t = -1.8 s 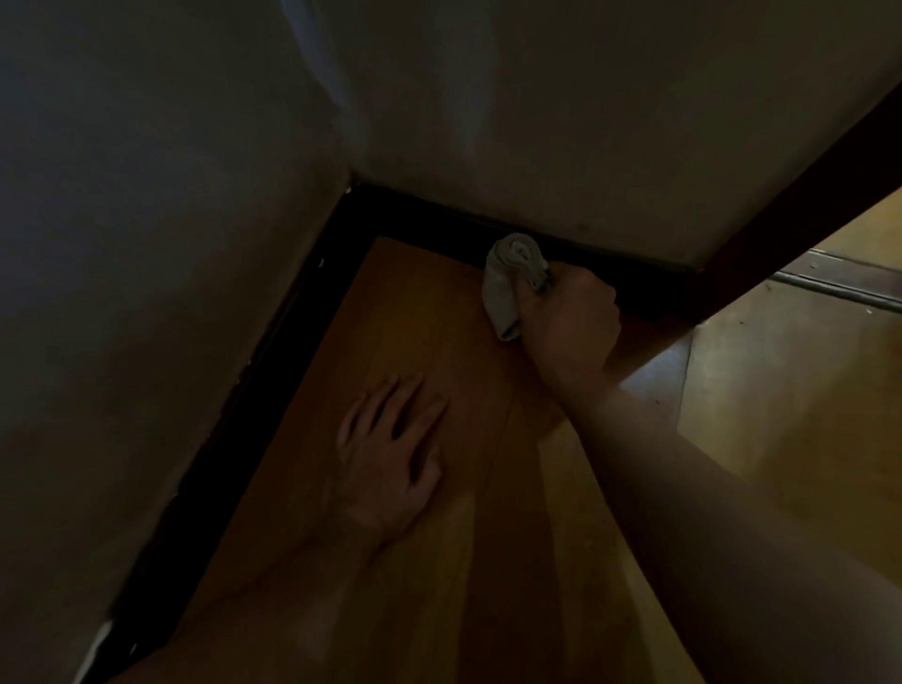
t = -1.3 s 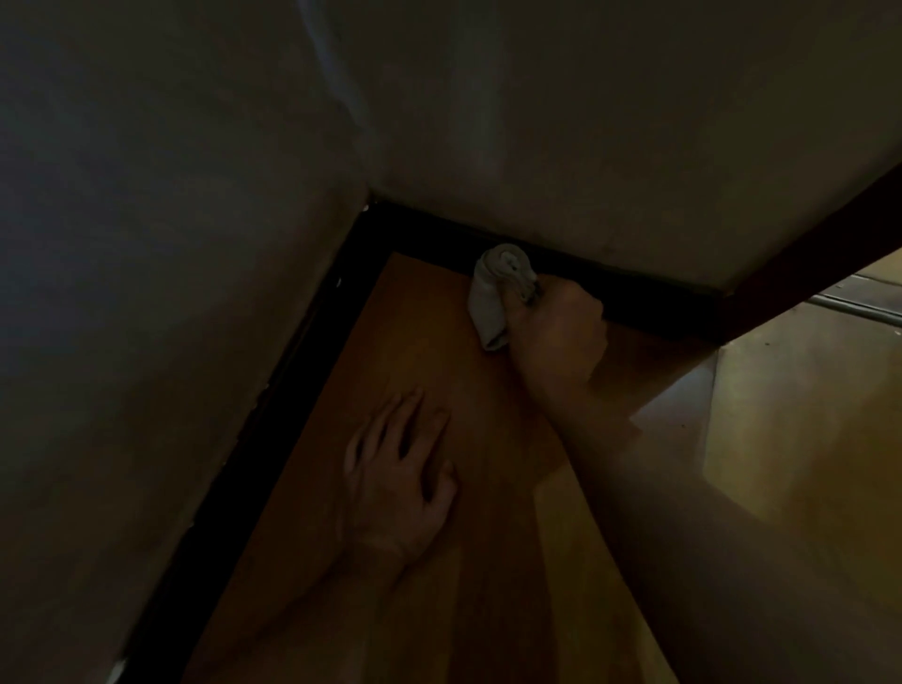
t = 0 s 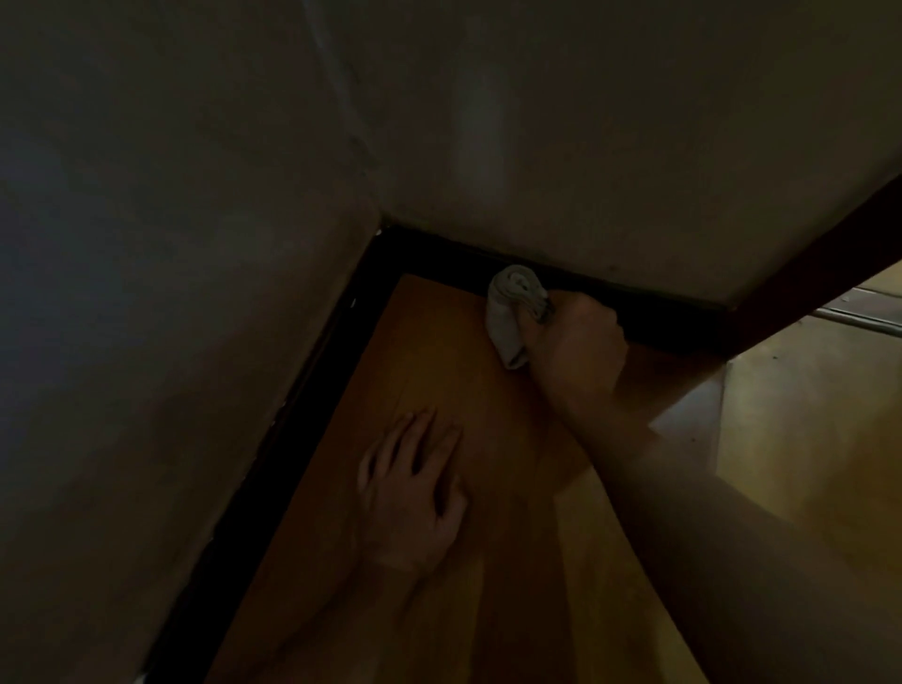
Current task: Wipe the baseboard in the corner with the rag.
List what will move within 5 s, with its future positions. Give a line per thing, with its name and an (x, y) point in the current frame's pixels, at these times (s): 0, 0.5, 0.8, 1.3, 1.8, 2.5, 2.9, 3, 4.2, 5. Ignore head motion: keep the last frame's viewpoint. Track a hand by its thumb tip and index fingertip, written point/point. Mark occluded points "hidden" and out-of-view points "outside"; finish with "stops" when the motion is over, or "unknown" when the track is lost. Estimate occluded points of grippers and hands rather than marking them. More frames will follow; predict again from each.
folded light gray rag: (514, 312) (606, 342) (662, 363) (668, 363) (663, 359) (580, 333) (582, 333) (619, 345) (663, 355) (592, 393)
left hand: (455, 484)/(454, 429) (462, 487)/(460, 434) (469, 488)/(458, 442) (547, 495)/(508, 426) (583, 519)/(518, 427) (572, 514)/(516, 426) (564, 511)/(512, 425) (570, 512)/(512, 424) (560, 499)/(522, 431) (510, 479)/(455, 418)
right hand: (525, 298)/(541, 322) (615, 329)/(638, 364) (678, 353)/(697, 381) (684, 350)/(696, 380) (682, 340)/(686, 372) (593, 315)/(601, 351) (592, 317)/(602, 346) (636, 329)/(641, 356) (674, 336)/(687, 359) (608, 387)/(594, 378)

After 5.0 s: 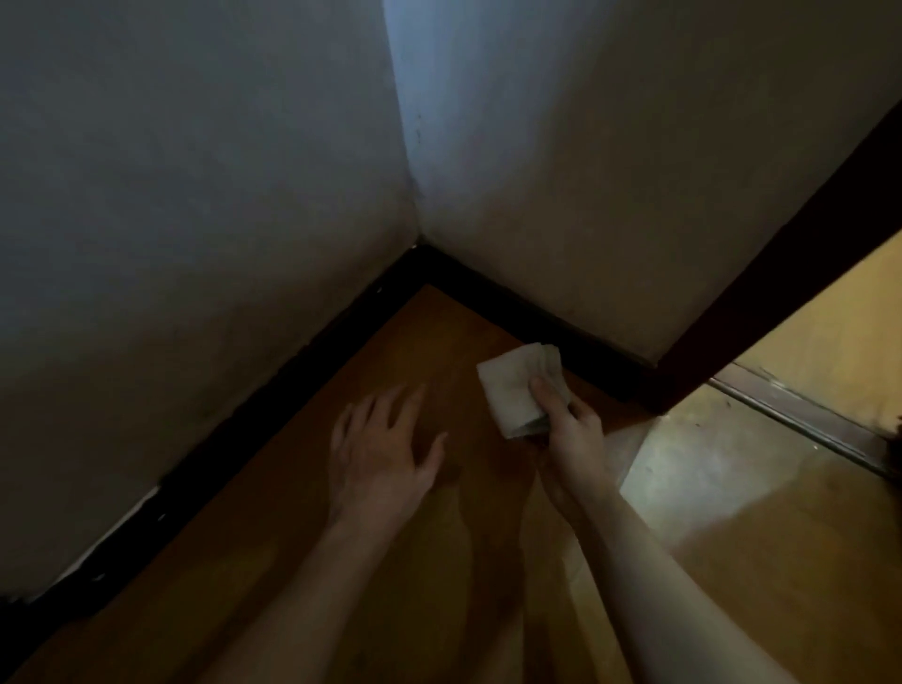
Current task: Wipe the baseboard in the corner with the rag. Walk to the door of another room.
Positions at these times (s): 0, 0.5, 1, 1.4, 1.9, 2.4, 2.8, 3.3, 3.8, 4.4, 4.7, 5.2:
folded light gray rag: (521, 389) (500, 106) hidden hidden hidden hidden hidden hidden hidden hidden hidden hidden
left hand: (442, 428)/(418, 377) (367, 197)/(307, 118) unknown
right hand: (529, 383)/(530, 383) (526, 35)/(543, 102) unknown

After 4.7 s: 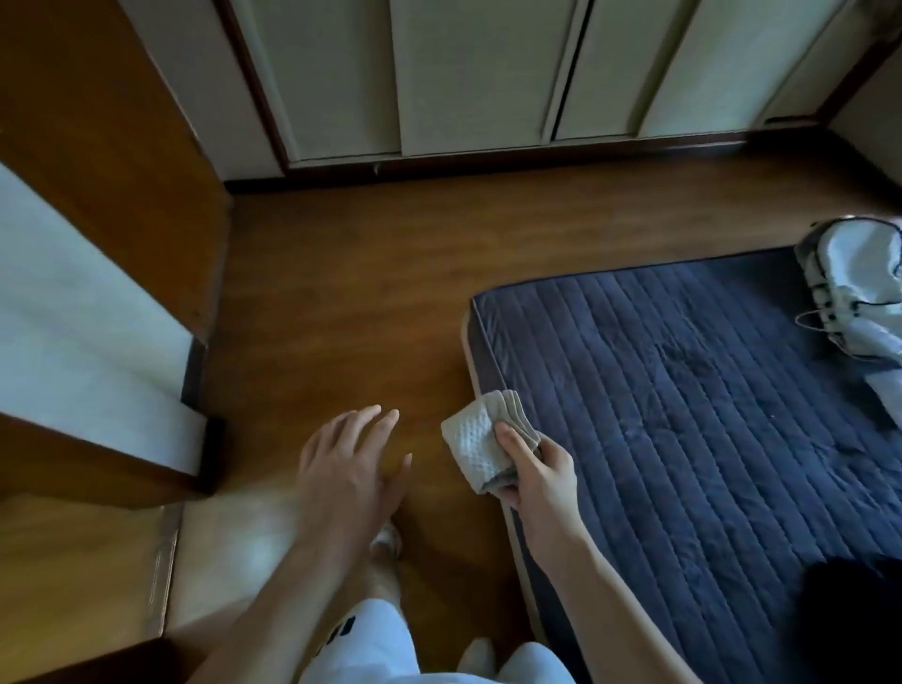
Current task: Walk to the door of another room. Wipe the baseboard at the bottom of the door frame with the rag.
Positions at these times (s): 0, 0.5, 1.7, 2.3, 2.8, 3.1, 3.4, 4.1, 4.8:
folded light gray rag: (488, 440) (347, 222) (248, 52) (112, 44) (56, 123) (62, 158) (93, 200) (207, 362) (227, 452)
left hand: (405, 454)/(389, 420) (282, 255)/(270, 232) (215, 82)/(199, 82) (112, 94)/(97, 99) (92, 158)/(70, 180) (108, 199)/(89, 218) (146, 238)/(131, 258) (259, 378)/(250, 397) (271, 453)/(256, 470)
right hand: (497, 429)/(494, 430) (350, 211)/(357, 218) (247, 43)/(253, 55) (104, 33)/(130, 50) (45, 115)/(46, 126) (46, 151)/(51, 164) (83, 197)/(84, 207) (203, 363)/(201, 364) (225, 453)/(226, 452)

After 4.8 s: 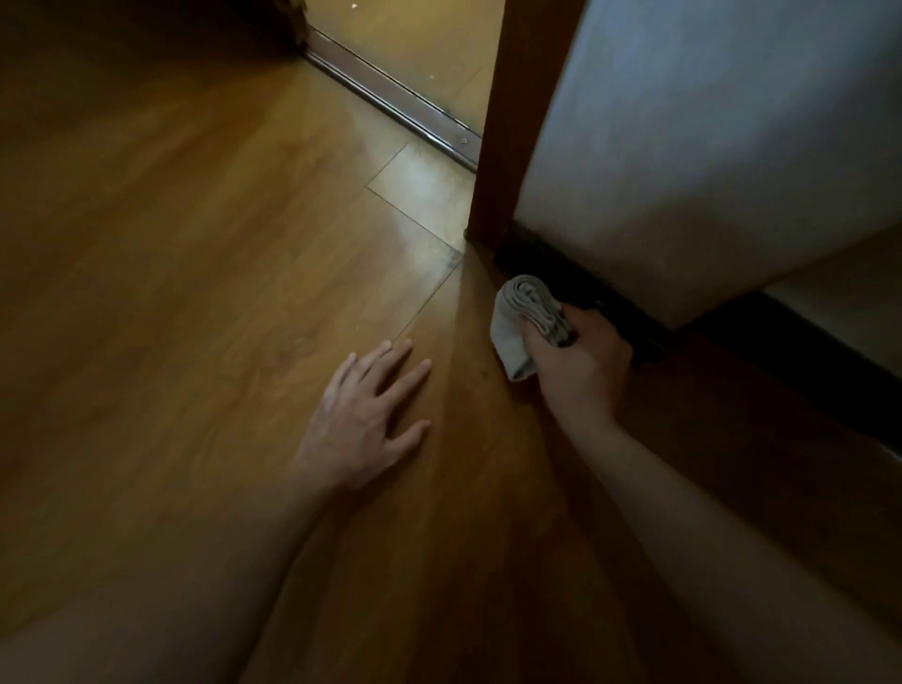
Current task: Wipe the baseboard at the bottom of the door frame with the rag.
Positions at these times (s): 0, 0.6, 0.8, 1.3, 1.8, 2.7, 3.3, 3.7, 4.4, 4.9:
folded light gray rag: (527, 323) (505, 277) (511, 281) (528, 295) (552, 313) (547, 311) (590, 342) (593, 344) (544, 309) (599, 349)
left hand: (431, 418)/(430, 353) (424, 416)/(425, 360) (425, 417)/(424, 363) (424, 419)/(424, 365) (423, 420)/(421, 365) (425, 421)/(424, 364) (425, 422)/(425, 366) (427, 423)/(427, 367) (427, 422)/(427, 365) (511, 455)/(517, 393)
right hand: (528, 317)/(533, 323) (514, 277)/(520, 297) (517, 280)/(525, 302) (533, 294)/(541, 315) (557, 310)/(567, 332) (558, 305)/(563, 327) (604, 340)/(613, 366) (608, 341)/(619, 365) (558, 304)/(565, 326) (618, 346)/(626, 368)

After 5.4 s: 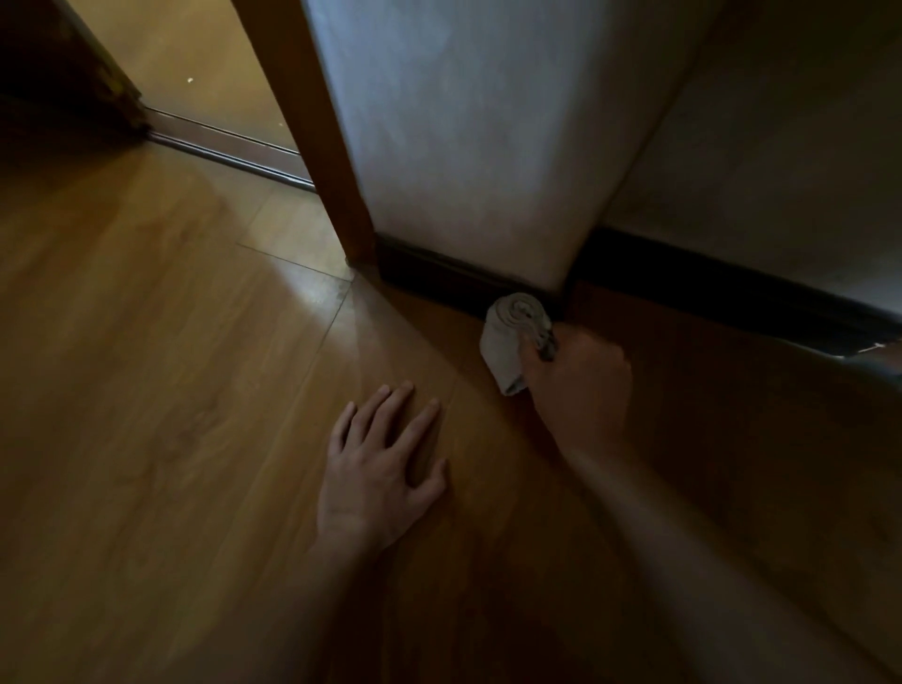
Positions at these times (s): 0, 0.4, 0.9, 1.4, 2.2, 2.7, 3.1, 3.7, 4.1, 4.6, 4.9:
folded light gray rag: (514, 340) (537, 348) (542, 351) (611, 339) (600, 289) (593, 309) (585, 332) (629, 295) (614, 286) (695, 314) (705, 318)
left hand: (443, 462)/(431, 402) (440, 463)/(427, 405) (477, 450)/(470, 395) (491, 438)/(479, 389) (490, 436)/(478, 387) (492, 436)/(480, 387) (521, 434)/(508, 389) (532, 440)/(522, 389) stops
right hand: (527, 332)/(548, 360) (550, 345)/(573, 376) (555, 346)/(574, 370) (623, 342)/(631, 361) (599, 297)/(608, 313) (593, 311)/(603, 335) (584, 340)/(586, 340) (641, 297)/(643, 324) (625, 287)/(629, 313) (713, 310)/(712, 338) (729, 314)/(728, 338)

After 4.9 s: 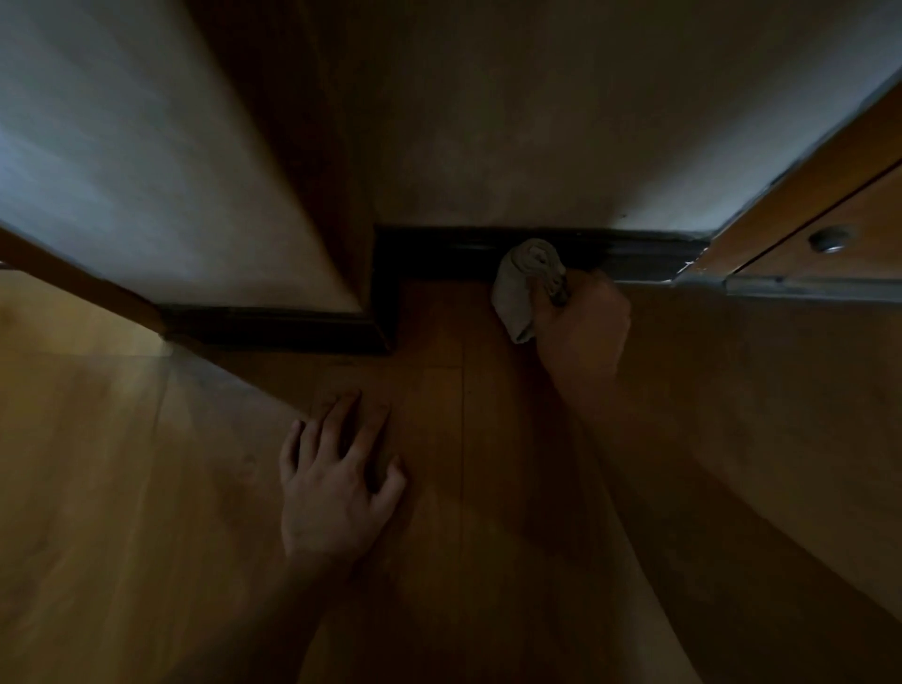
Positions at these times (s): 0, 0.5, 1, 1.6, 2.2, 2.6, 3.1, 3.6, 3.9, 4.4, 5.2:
folded light gray rag: (526, 288) (478, 284) (464, 287) (523, 298) (522, 290) (532, 290) (559, 290) (565, 289) (557, 288) (610, 290) (551, 287)
left hand: (397, 462)/(377, 409) (397, 461)/(378, 410) (394, 462)/(377, 411) (392, 464)/(377, 413) (395, 461)/(379, 410) (405, 455)/(384, 404) (511, 456)/(489, 405) (516, 456)/(490, 405) (515, 457)/(491, 408) (515, 447)/(491, 402) (519, 448)/(495, 401)
right hand: (542, 278)/(553, 300) (488, 278)/(504, 299) (468, 278)/(481, 301) (535, 282)/(549, 308) (532, 277)/(557, 308) (540, 279)/(568, 312) (566, 279)/(582, 311) (572, 276)/(591, 305) (570, 282)/(583, 306) (623, 279)/(636, 308) (559, 276)/(570, 298)

